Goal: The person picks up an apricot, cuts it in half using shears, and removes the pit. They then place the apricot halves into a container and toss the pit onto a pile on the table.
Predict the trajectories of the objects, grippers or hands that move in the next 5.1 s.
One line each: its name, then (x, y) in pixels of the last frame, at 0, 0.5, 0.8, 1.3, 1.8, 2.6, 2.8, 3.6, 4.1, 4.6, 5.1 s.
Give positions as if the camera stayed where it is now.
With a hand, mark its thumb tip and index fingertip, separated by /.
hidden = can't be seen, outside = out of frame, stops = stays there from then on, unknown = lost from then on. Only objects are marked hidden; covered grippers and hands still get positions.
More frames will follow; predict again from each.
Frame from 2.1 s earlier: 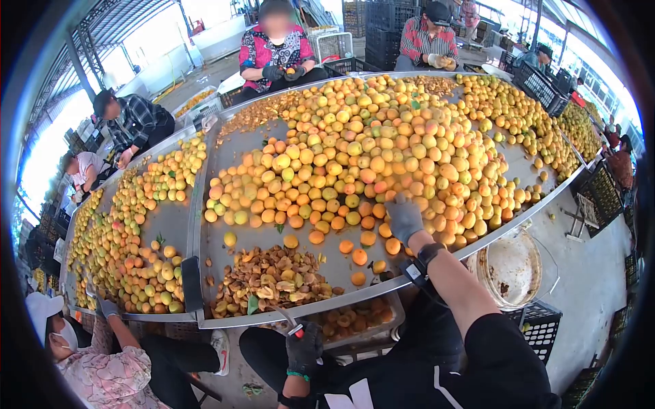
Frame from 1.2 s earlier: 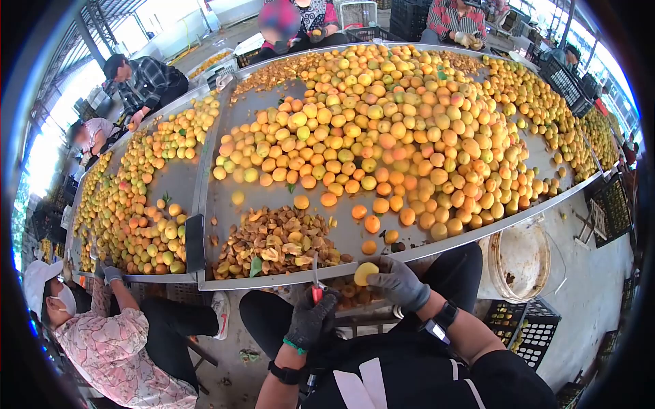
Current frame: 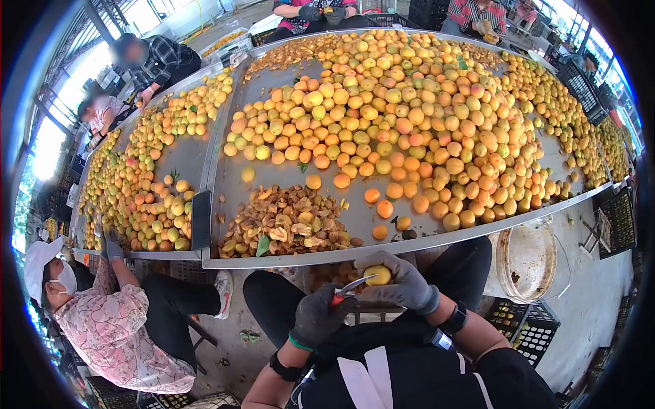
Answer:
red-handled curved knife: (343, 292) (341, 297) (347, 296) (339, 298) (336, 296) (348, 277) (347, 270) (340, 262) stops
yellow-orange apricot: (377, 275) (369, 277) (370, 276) (367, 279) (366, 278) (365, 258) (357, 254) (346, 251) (352, 245) (351, 255) (352, 252)
left hand: (353, 301)/(342, 289) (347, 300)/(336, 288) (359, 306)/(346, 286) (346, 301)/(337, 291) (343, 299)/(329, 294) (361, 294)/(342, 273) (361, 286)/(339, 264) (338, 276)/(330, 267) (331, 276)/(328, 259) (337, 283)/(332, 265) (337, 281)/(332, 266)
right hand: (366, 294)/(360, 265) (357, 296)/(354, 270) (360, 291)/(356, 271) (355, 297)/(352, 273) (353, 292)/(353, 273) (361, 262)/(352, 249) (357, 252)/(350, 239) (355, 246)/(342, 244) (359, 242)/(342, 242) (356, 251)/(342, 252) (349, 261)/(342, 254)

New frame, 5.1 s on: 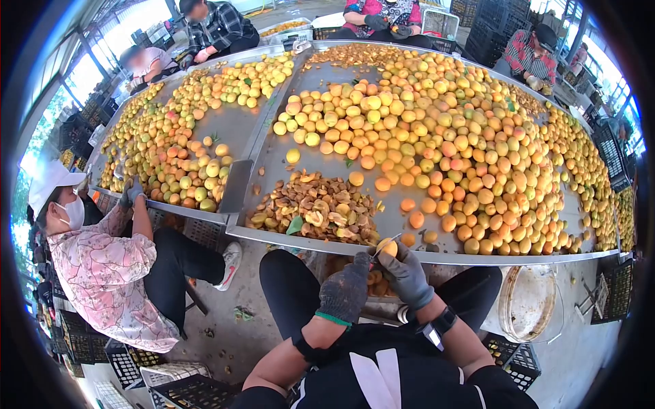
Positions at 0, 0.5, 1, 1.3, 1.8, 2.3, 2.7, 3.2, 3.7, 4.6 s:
red-handled curved knife: (375, 257) (373, 256) (373, 257) (373, 261) (361, 263) (350, 260) (374, 277) (374, 289) (375, 286) (370, 259)
yellow-orange apricot: (387, 248) (384, 246) (383, 251) (385, 252) (405, 241) (414, 258) (410, 276) (412, 274) (410, 272) (388, 249)
left hand: (366, 273)/(365, 257) (364, 273)/(365, 254) (361, 273)/(363, 255) (361, 274)/(365, 256) (361, 276)/(353, 259) (363, 278)/(354, 263) (384, 285)/(377, 270) (371, 296)/(377, 263) (373, 293)/(371, 266) (362, 268)/(360, 255)
right hand: (383, 256)/(376, 249) (390, 245)/(374, 242) (390, 248)/(377, 247) (386, 253)/(379, 247) (409, 238)/(400, 236) (413, 260)/(408, 244) (398, 290)/(403, 262) (395, 294)/(400, 265) (393, 287)/(399, 263) (390, 244)/(384, 237)

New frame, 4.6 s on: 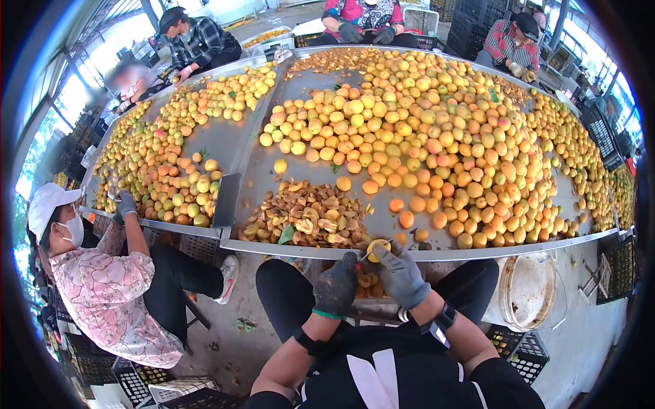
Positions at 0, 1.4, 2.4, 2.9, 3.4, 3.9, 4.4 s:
red-handled curved knife: (361, 262) (358, 272) (358, 277) (359, 284) (359, 275) (363, 272) (369, 269)
yellow-orange apricot: (378, 251) (367, 277) (389, 265) (390, 266) (379, 267) (382, 253) (385, 254)
left hand: (354, 272)/(351, 258) (379, 292)/(368, 256) (369, 291)/(355, 259) (355, 292)/(354, 267) (352, 284)/(353, 268) (362, 272)/(362, 238) (364, 276)/(370, 234)
right hand: (379, 246)/(372, 240) (377, 274)/(364, 267) (379, 275)/(387, 248) (375, 278)/(380, 257) (366, 274)/(374, 258) (370, 255)/(374, 242) (375, 260)/(374, 241)

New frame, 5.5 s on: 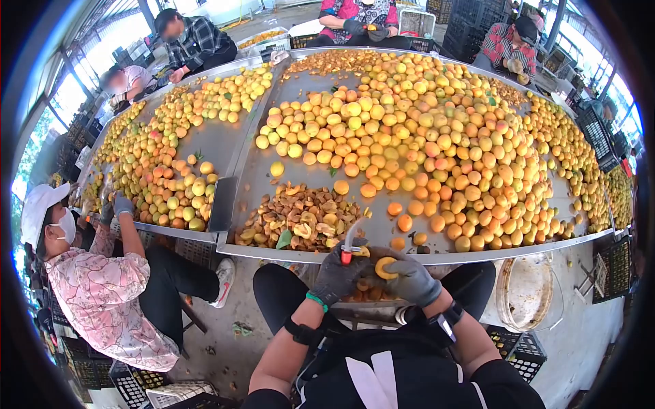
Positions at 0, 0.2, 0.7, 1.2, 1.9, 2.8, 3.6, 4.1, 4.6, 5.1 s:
red-handled curved knife: (347, 249) (341, 248) (347, 235) (320, 237) (327, 251) (304, 249) (311, 250) (321, 254) stops
yellow-orange apricot: (386, 268) (357, 252) (369, 236) (380, 304) (367, 302) (369, 292) (368, 295) stops
left hand: (367, 261)/(361, 241) (360, 260)/(360, 245) (367, 245)/(367, 230) (342, 247)/(344, 227) (353, 260)/(357, 247) (316, 237)/(329, 242) (330, 238)/(334, 244) (348, 249)/(343, 251) (348, 252)/(350, 261) (347, 247)/(351, 255)
right hand: (387, 264)/(371, 250) (381, 279)/(372, 263) (384, 233)/(371, 229) (377, 309)/(370, 301) (357, 293)/(350, 294) (362, 300)/(357, 282) (361, 303)/(356, 289) (355, 303)/(349, 296) (354, 304)/(354, 303) (358, 309)/(363, 292)

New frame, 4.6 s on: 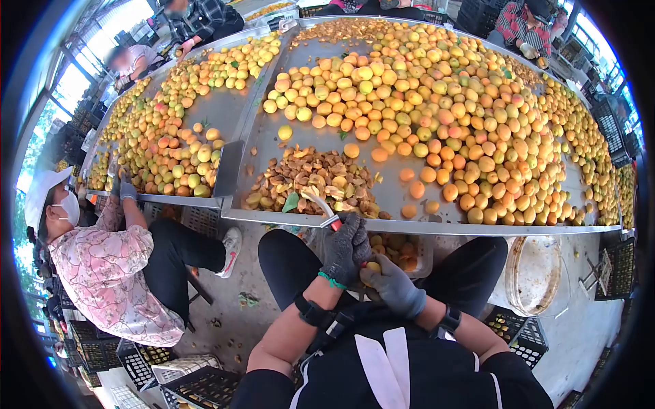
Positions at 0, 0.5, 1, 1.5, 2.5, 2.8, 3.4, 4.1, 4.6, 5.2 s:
red-handled curved knife: (332, 220) (334, 215) (340, 201) (371, 229) (296, 231) (299, 230) (318, 232) (383, 231) (382, 259) (383, 245)
yellow-orange apricot: (372, 269) (376, 267) (381, 254) hidden hidden hidden hidden hidden hidden hidden
left hand: (358, 215)/(360, 224) (356, 209)/(360, 218) (361, 194)/(361, 203) (385, 218)/(385, 216) (316, 217)/(318, 225) (318, 219)/(321, 230) (339, 233)/(341, 234) (378, 250)/(376, 238) (377, 254)/(394, 256) (385, 255)/(375, 238)
right hand: (362, 271)/(362, 271) (366, 277)/(372, 259) (374, 261)/(373, 257) (402, 272)/(400, 262) (435, 147)/(433, 141) (410, 176)/(409, 158) (432, 141)/(430, 129) (394, 223)/(386, 223) (405, 242)/(395, 246) (406, 244)/(400, 222)

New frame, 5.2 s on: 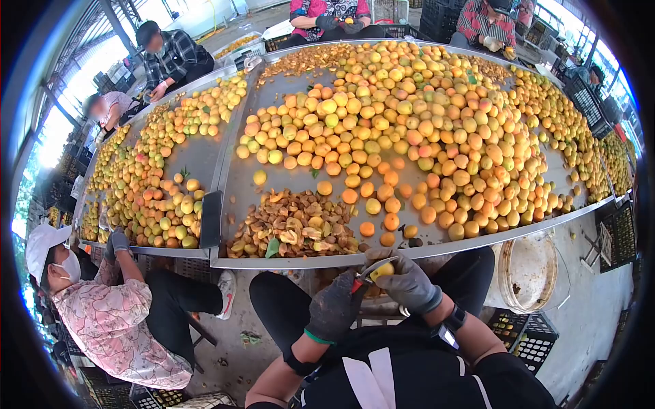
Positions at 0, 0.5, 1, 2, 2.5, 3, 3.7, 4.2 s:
red-handled curved knife: (361, 280) (357, 276) (357, 276) (370, 272) (370, 279) (369, 288) (369, 292) (364, 275)
yellow apricot: (382, 271) (381, 270) (374, 273) (387, 270) (387, 275) (384, 279) (382, 284) (380, 273)
left hand: (364, 290)/(352, 275) (365, 289)/(354, 269) (360, 287)/(348, 275) (367, 285)/(363, 266) (371, 294)/(362, 279) (367, 298)/(360, 287) (363, 303)/(355, 292) (365, 285)/(360, 279)
right hand: (380, 280)/(372, 259) (381, 281)/(375, 256) (367, 292)/(365, 267) (379, 273)/(378, 267) (382, 288)/(381, 266) (379, 295)/(381, 273) (373, 302)/(379, 280) (378, 285)/(371, 263)

